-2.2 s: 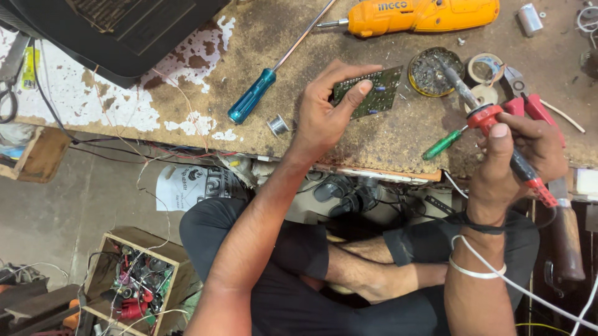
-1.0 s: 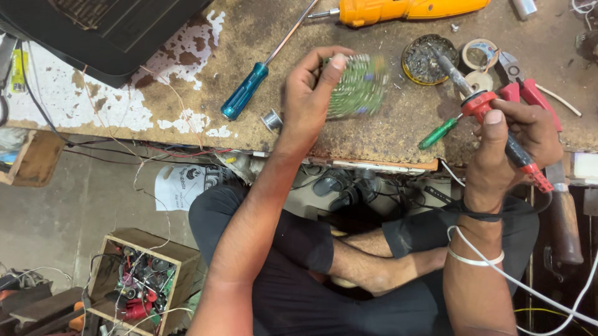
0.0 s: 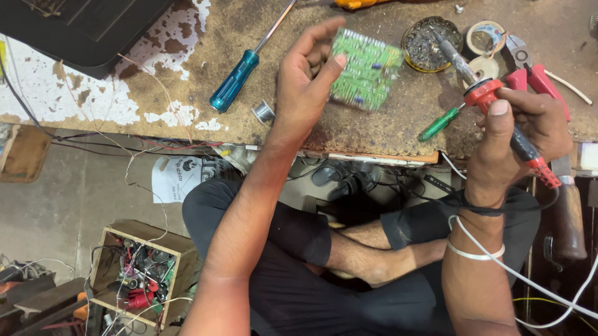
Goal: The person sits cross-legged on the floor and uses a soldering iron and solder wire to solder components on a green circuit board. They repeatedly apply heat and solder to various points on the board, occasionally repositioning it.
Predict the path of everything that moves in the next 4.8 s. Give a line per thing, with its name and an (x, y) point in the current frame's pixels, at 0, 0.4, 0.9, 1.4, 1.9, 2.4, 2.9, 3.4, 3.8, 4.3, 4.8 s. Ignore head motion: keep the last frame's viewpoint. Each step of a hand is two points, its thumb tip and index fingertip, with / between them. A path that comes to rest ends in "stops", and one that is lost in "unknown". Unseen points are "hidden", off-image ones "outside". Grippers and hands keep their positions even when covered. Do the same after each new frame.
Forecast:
green circuit board: (364, 69) (364, 41) (345, 80) (357, 43) (343, 34) (357, 52) (356, 64) (364, 60) stops
red and black soldering iron: (491, 105) (491, 106) (492, 105) (493, 105) (488, 95) (476, 92) (476, 91) (466, 109) (464, 108) (465, 110) (459, 111)
left hand: (343, 60)/(336, 21) (344, 68)/(313, 7) (316, 58)/(306, 43) (356, 68)/(342, 22) (334, 59)/(317, 16) (342, 54)/(340, 31) (343, 59)/(326, 17) (348, 63)/(345, 30) (350, 63)/(350, 32) stops
right hand: (501, 102)/(501, 101) (502, 102)/(503, 100) (500, 104)/(503, 100) (503, 103)/(503, 100) (487, 91)/(498, 89) (462, 94)/(481, 84) (466, 93)/(487, 82) (459, 114)/(476, 104) (458, 114)/(474, 102) (459, 112)/(477, 105) (447, 120)/(466, 110)

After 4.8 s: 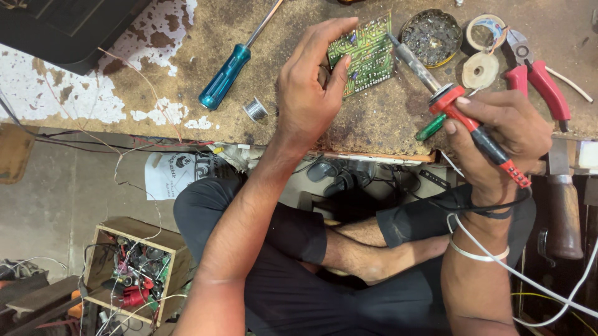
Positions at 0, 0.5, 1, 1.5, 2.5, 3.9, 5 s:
green circuit board: (361, 57) (360, 56) (362, 49) (356, 53) (347, 51) (346, 48) (351, 56)
left hand: (348, 60)/(349, 24) (348, 58)/(346, 21) (370, 80)/outside (350, 72)/outside (343, 69)/outside (343, 66)/outside (345, 68)/outside
right hand: (445, 118)/(464, 107) (448, 117)/(466, 106) (436, 118)/(455, 102) (438, 115)/(456, 98) (445, 109)/(461, 95) (450, 109)/(465, 100) (444, 124)/(460, 104)

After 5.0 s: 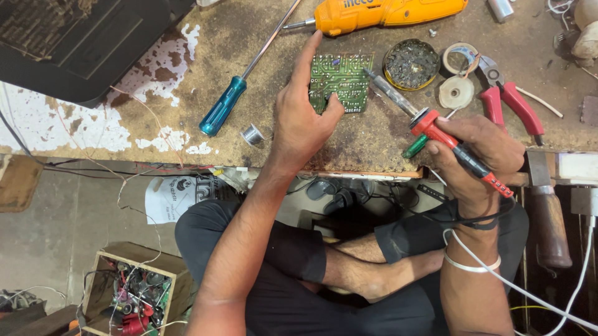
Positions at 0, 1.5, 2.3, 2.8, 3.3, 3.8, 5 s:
red and black soldering iron: (435, 130) (440, 130) (432, 133) (403, 146) (460, 145) outside (586, 173)
left hand: (334, 94)/(313, 34) (337, 95)/(314, 41) (343, 96)/(323, 44) (342, 98)/(324, 41) (336, 96)/(315, 29) (329, 99)/(314, 36) (328, 89)/(305, 29)
right hand: (429, 141)/(442, 123) (432, 137)/(446, 125) (426, 140)/(441, 126) (395, 149)/(407, 142) (462, 148)/(471, 142) outside outside

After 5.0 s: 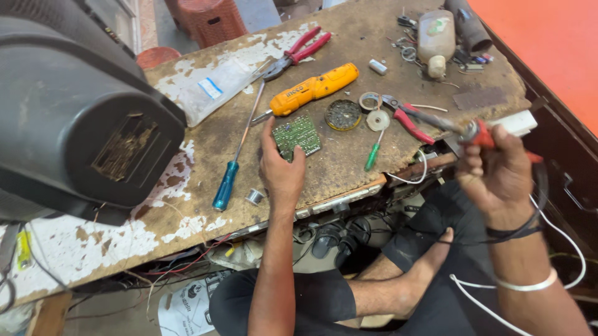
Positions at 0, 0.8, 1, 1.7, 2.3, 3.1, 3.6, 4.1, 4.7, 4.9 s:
red and black soldering iron: (475, 134) (518, 128) (522, 126) (517, 114) (522, 110) (394, 109) (399, 133) (383, 157) stops
left hand: (297, 148)/(268, 117) (298, 150)/(272, 119) (299, 148)/(271, 116) (300, 148)/(273, 116) (299, 148)/(273, 116) (296, 146)/(266, 123) (298, 145)/(276, 125) stops
right hand: (501, 130)/(485, 129) (516, 128)/(521, 121) (508, 125)/(511, 118) (504, 112)/(507, 108) (505, 105)/(508, 103) (411, 99)/(400, 114) (419, 132)/(415, 137) (381, 160)/(387, 150) (388, 161)/(392, 152) (388, 161)/(392, 153)

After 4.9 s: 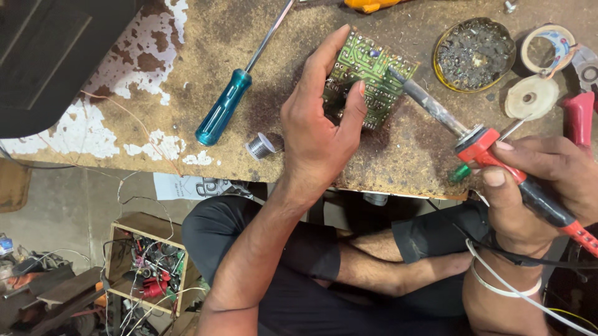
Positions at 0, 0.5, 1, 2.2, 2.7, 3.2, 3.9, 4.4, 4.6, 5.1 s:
right hand: (486, 170)/(502, 158) (495, 171)/(507, 165) (494, 170)/(507, 161) (497, 173)/(513, 164) (482, 170)/(497, 154) (483, 169)/(497, 152) (479, 173)/(492, 159) (475, 172)/(487, 151) (479, 176)/(487, 150) (480, 174)/(489, 158)

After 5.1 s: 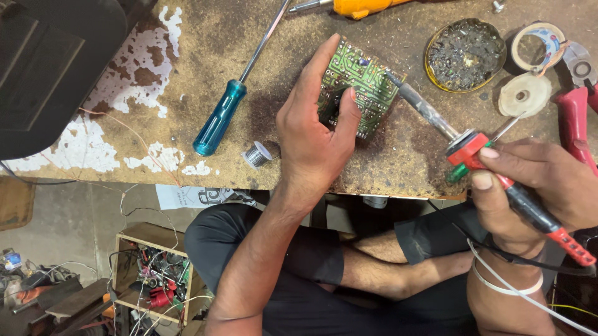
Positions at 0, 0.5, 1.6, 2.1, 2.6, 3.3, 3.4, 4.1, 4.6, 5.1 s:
green circuit board: (359, 87) (360, 87) (358, 88) (356, 87) (355, 88) (354, 83) (352, 80) (349, 75) (343, 70) (342, 71)
red and black soldering iron: (481, 161) (488, 163) (482, 160) (477, 161) (474, 161) (499, 157) (520, 156) (512, 126) (484, 150) (475, 153)
left hand: (353, 92)/(329, 49) (353, 91)/(330, 49) (352, 93)/(329, 49) (352, 92)/(329, 49) (351, 92)/(328, 48) (361, 94)/(305, 43) (370, 95)/(294, 37) (384, 101)/(282, 31) (371, 101)/(315, 30) (367, 105)/(321, 29)
right hand: (479, 172)/(487, 155) (488, 172)/(500, 155) (473, 168)/(481, 146) (471, 170)/(472, 147) (462, 166)/(482, 148) (489, 156)/(508, 144) (512, 149)/(528, 140) (502, 133)/(519, 121) (479, 160)/(500, 145) (465, 158)/(485, 139)

